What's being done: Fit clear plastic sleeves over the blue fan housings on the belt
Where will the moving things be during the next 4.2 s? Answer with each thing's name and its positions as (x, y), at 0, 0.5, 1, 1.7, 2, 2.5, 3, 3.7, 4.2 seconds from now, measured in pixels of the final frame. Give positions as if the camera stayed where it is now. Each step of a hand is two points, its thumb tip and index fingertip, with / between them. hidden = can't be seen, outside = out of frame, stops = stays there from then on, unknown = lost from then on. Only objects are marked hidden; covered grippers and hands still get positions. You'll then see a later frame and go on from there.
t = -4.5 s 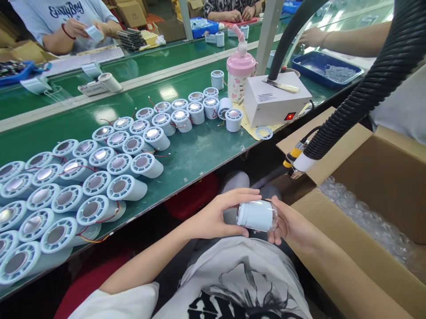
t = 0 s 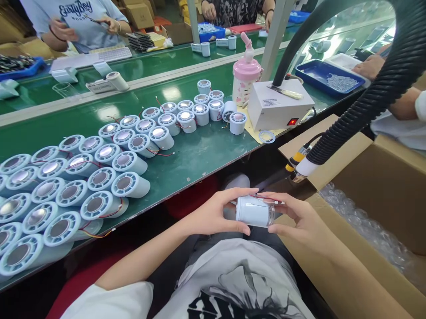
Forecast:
blue fan housing: (252, 212) (254, 214) (262, 209) (268, 217) (268, 218) (267, 219) (266, 226) (263, 227) (263, 230)
clear plastic sleeve: (264, 214) (266, 215) (275, 212) (288, 221) (289, 222) (290, 224) (284, 230) (289, 230) (289, 234)
left hand: (253, 236)/(260, 191) (251, 240)/(262, 195) (259, 232)/(269, 191) (263, 241)/(273, 214) (261, 235)/(264, 236) (259, 236)/(264, 239) (258, 256)/(273, 204) (256, 250)/(268, 225) (252, 242)/(261, 248)
right hand: (267, 227)/(262, 197) (270, 218)/(265, 199) (281, 211)/(275, 198) (294, 219)/(286, 203) (295, 218)/(285, 203) (295, 227)/(289, 207) (288, 243)/(284, 212) (296, 231)/(288, 212) (299, 233)/(287, 213)

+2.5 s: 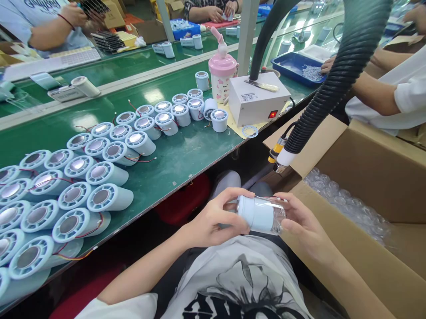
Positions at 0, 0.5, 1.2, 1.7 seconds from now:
blue fan housing: (255, 214) (254, 221) (251, 223) (252, 225)
clear plastic sleeve: (275, 217) (269, 223) (275, 223) (275, 227)
left hand: (247, 233)/(251, 235) (247, 253)/(256, 200) (245, 248)/(252, 221) (241, 241)/(248, 246)
right hand: (279, 219)/(273, 200) (274, 236)/(269, 205) (281, 223)/(272, 205) (283, 224)/(271, 207)

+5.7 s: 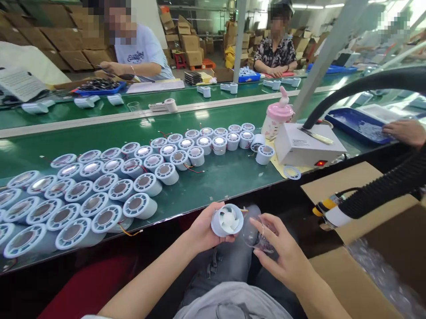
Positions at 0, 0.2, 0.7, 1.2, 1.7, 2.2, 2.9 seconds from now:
clear plastic sleeve: (260, 235) (267, 232) (267, 248) (270, 246) (274, 254) (275, 256) (279, 261)
blue fan housing: (227, 221) (236, 239) (250, 239) (256, 241) (260, 249) (261, 252) (264, 257)
left hand: (225, 204)/(235, 216) (246, 214)/(252, 230) (265, 267)/(268, 229) (263, 255)/(264, 221) (260, 282)/(269, 230) (258, 287)/(269, 235) (257, 295)/(274, 243)
right hand: (259, 249)/(249, 223) (268, 241)/(255, 216) (275, 239)/(279, 257) (274, 260)/(268, 240) (277, 267)/(272, 240) (279, 256)/(272, 241) (282, 240)/(269, 255)

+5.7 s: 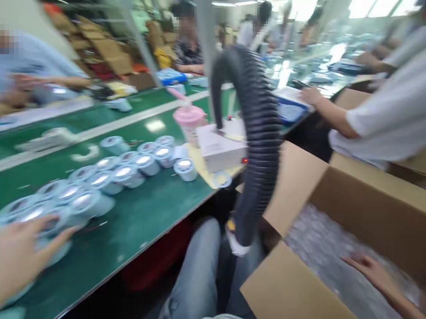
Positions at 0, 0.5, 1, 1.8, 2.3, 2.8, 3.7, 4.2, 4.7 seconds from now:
blue fan housing: (90, 205) (95, 245) (160, 259) (208, 268) (215, 272) (216, 283) (218, 289) (219, 284) (222, 287)
clear plastic sleeve: hidden hidden outside (186, 318) outside outside outside outside outside

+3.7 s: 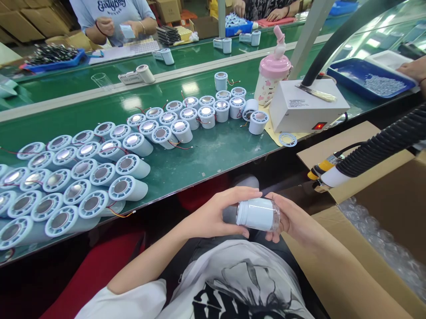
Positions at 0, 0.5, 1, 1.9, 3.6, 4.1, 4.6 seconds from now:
blue fan housing: (255, 214) (255, 212) (257, 215) (263, 224) hidden hidden hidden
clear plastic sleeve: (270, 217) (269, 214) (268, 218) (280, 225) hidden hidden hidden
plastic bag of clear sleeves: (383, 239) (383, 239) (383, 239) (383, 239) (383, 239) (364, 222) (391, 228)
right hand: (271, 195)/(263, 209) (279, 202)/(256, 208) (268, 232)/(261, 203) (278, 242)/(270, 210) (347, 204)/(349, 200) (339, 200)/(341, 198) (364, 196)/(364, 196)

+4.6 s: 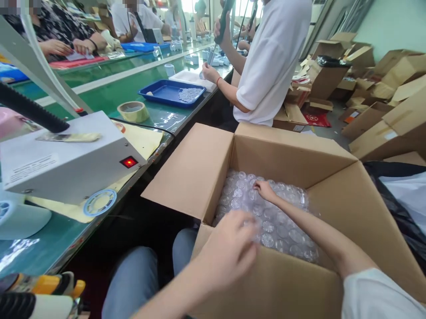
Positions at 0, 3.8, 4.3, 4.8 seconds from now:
plastic bag of clear sleeves: (266, 213) (263, 218) (258, 220) (261, 218)
right hand: (249, 185)/(249, 183) (259, 197)/(259, 196) (264, 199)/(263, 195) (266, 198)/(267, 195)

